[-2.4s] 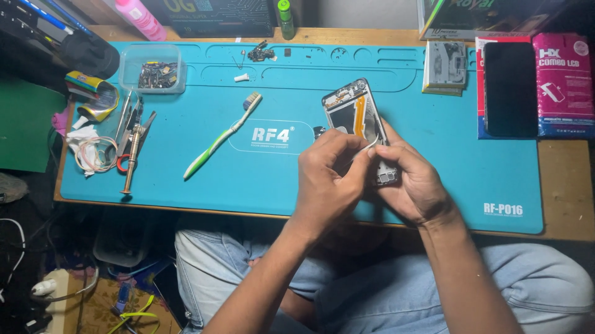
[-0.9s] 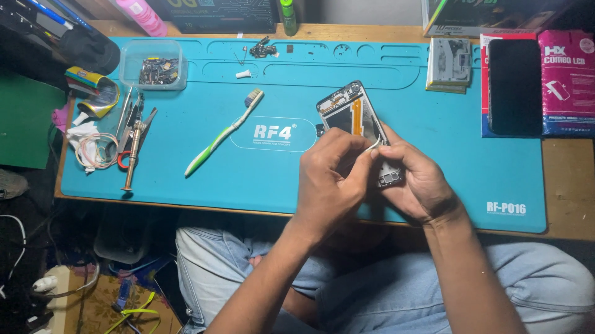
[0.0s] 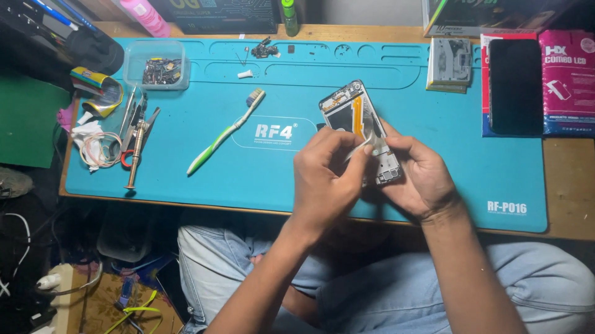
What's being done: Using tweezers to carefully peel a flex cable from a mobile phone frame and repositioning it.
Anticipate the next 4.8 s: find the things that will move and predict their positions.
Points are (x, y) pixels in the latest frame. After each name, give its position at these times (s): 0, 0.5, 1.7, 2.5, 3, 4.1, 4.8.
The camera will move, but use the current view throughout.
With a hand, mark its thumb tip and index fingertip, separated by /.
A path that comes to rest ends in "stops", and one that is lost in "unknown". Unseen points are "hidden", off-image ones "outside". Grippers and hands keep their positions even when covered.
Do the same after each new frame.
phone frame with orange flex cable: (361, 133) (362, 130) (362, 130) (375, 128) (371, 127) (367, 134) (399, 121)
curved metal tweezers: (352, 152) (360, 155) hidden (274, 161) stops
left hand: (366, 149)/(364, 147) (372, 148)/(370, 146) (300, 127)/(302, 125) (391, 145)/(395, 134) (386, 134)/(392, 132) (366, 118)/(366, 115) (324, 121)/(321, 125)
right hand: (388, 139)/(361, 106) (382, 145)/(358, 102) (385, 136)/(358, 101) (402, 122)/(378, 103) (393, 124)/(370, 102) (385, 124)/(364, 100) (430, 104)/(396, 87)

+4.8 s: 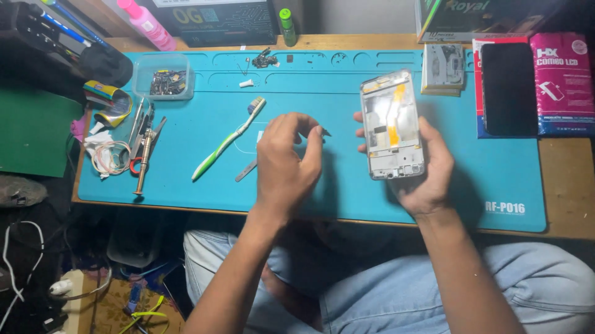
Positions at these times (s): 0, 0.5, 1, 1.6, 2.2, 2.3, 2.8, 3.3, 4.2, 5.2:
phone frame with orange flex cable: (392, 125) (398, 121) (397, 120) (389, 131) (385, 127) (386, 128) (386, 128) (387, 127) (373, 133) (379, 132)
left hand: (319, 128)/(316, 131) (309, 125)/(316, 129) (311, 137)/(320, 136) (293, 139)/(295, 136) (322, 132)/(316, 135) (321, 136)/(315, 138) (325, 138)/(317, 134) (325, 145)/(324, 139) (337, 151)/(361, 153) (321, 128)/(329, 128)
right hand: (421, 109)/(389, 93) (429, 110)/(391, 99) (427, 110)/(391, 97) (418, 116)/(390, 89) (417, 117)/(391, 85) (417, 114)/(391, 84) (417, 117)/(390, 88) (416, 117)/(394, 85) (357, 146)/(354, 146) (374, 131)/(363, 120)

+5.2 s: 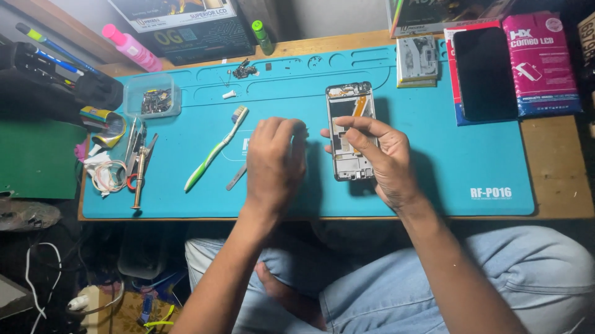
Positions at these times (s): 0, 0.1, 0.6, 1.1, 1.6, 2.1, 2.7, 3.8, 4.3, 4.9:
phone frame with orange flex cable: (352, 131) (354, 131) (356, 132) (353, 131) (353, 132) (353, 133) (354, 133) (348, 139) (346, 139) (339, 138)
curved metal tweezers: (242, 173) (242, 173) (242, 173) hidden hidden hidden hidden hidden (316, 132) (323, 135)
small black adhesive scraps: hidden hidden (303, 132) hidden hidden hidden hidden (276, 126) stops
left hand: (297, 131)/(303, 131) (296, 133)/(302, 135) (301, 142)/(302, 132) (279, 136)/(288, 127) (281, 128)/(281, 125) (278, 135)/(286, 129) (276, 131)/(276, 124) (259, 158)/(258, 149) (330, 145)/(337, 130) (337, 140)/(337, 138)
right hand: (346, 130)/(338, 120) (348, 129)/(340, 118) (375, 120)/(384, 75) (380, 117)/(369, 82) (378, 120)/(368, 84) (379, 119)/(368, 83) (380, 120)/(368, 82) (361, 154)/(349, 97) (356, 147)/(355, 105) (352, 140)/(345, 101)

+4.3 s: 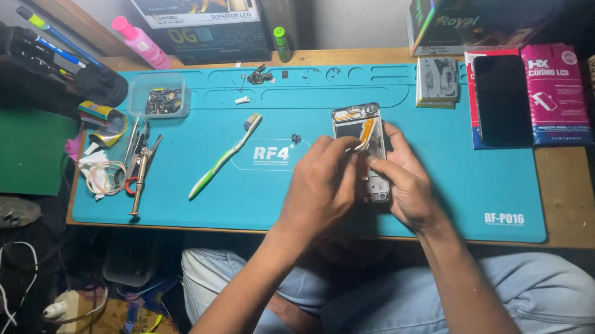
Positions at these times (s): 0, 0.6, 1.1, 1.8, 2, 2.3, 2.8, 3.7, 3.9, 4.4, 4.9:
phone frame with orange flex cable: (362, 152) (357, 152) (356, 151) (353, 151) stops
left hand: (353, 160)/(360, 145) (359, 155)/(358, 153) (356, 155)/(357, 151) (357, 154)/(356, 152) (358, 153)/(358, 152) (356, 152)/(354, 149) (356, 153)/(355, 152) (351, 149)/(349, 149) (347, 151)/(347, 150) (357, 153)/(353, 150) (355, 143)/(352, 145)
right hand: (374, 161)/(373, 118) (372, 155)/(365, 113) (372, 155)/(364, 116) (369, 153)/(363, 116) (368, 151)/(362, 114) (371, 153)/(356, 124) (369, 150)/(350, 128) (367, 151)/(345, 133) (367, 150)/(345, 133) (366, 152)/(347, 129) (363, 150)/(341, 133)

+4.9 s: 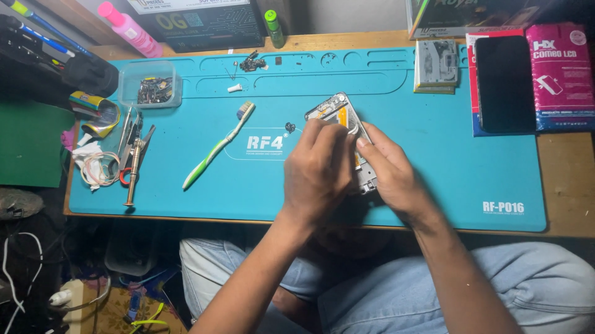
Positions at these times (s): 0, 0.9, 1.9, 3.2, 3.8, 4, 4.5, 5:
phone frame with orange flex cable: (347, 145) (348, 140) (345, 140) (346, 139) (351, 134) (351, 133) (352, 146) (349, 149)
curved metal tweezers: (351, 134) (352, 139) (351, 138) hidden (350, 132) (352, 133) (344, 130) (333, 125)
left hand: (351, 136)/(348, 138) (354, 140)/(352, 138) (353, 141)/(351, 138) (345, 132)/(345, 136) (353, 138)/(354, 126) (348, 136)/(350, 127) (346, 139)/(342, 128) (339, 136)/(336, 127)
right hand: (359, 142)/(337, 125) (363, 139)/(346, 110) (366, 139)/(346, 118) (364, 136)/(348, 114) (377, 139)/(355, 109) (367, 145)/(349, 110) (372, 143)/(343, 124) (372, 139)/(344, 122)

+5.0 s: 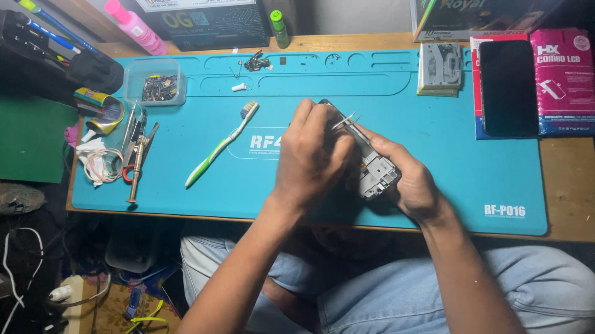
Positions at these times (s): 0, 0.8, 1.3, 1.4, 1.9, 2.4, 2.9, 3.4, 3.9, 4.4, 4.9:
phone frame with orange flex cable: (354, 149) (363, 142) (358, 140) (356, 142) (357, 146) (358, 143) (359, 145) (358, 143) (358, 145) (365, 138) (368, 138)
curved metal tweezers: (338, 125) (341, 129) (354, 130) (350, 129) (339, 127) (339, 124) (337, 127) (338, 119) (337, 120) (299, 121) (295, 128)
left hand: (345, 136)/(341, 127) (344, 132)/(347, 122) (353, 131)/(356, 123) (354, 130)/(351, 123) (350, 133)/(347, 128) (355, 127)/(350, 118) (350, 122)/(354, 123) (348, 128)/(349, 126) (347, 130)/(348, 130) (311, 124)/(313, 128) (290, 137)/(292, 130)
right hand: (378, 139)/(349, 122) (390, 138)/(366, 116) (377, 142)/(354, 120) (378, 141)/(352, 124) (379, 137)/(352, 118) (383, 137)/(357, 117) (378, 136)/(352, 124) (376, 137)/(350, 121) (373, 136)/(347, 115) (393, 126)/(363, 107) (398, 128)/(367, 104)

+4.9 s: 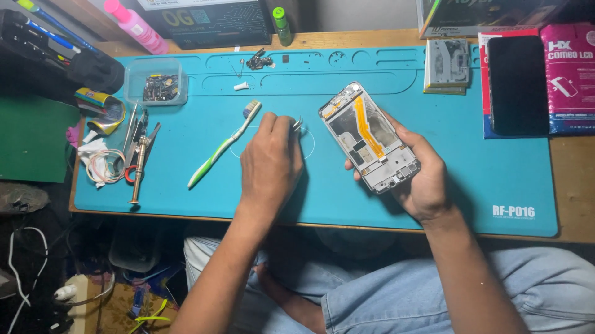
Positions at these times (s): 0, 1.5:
curved metal tweezers: (296, 127) (344, 253)
left hand: (291, 136)/(292, 129) (344, 258)/(357, 242)
right hand: (400, 127)/(368, 103) (412, 128)/(385, 96)

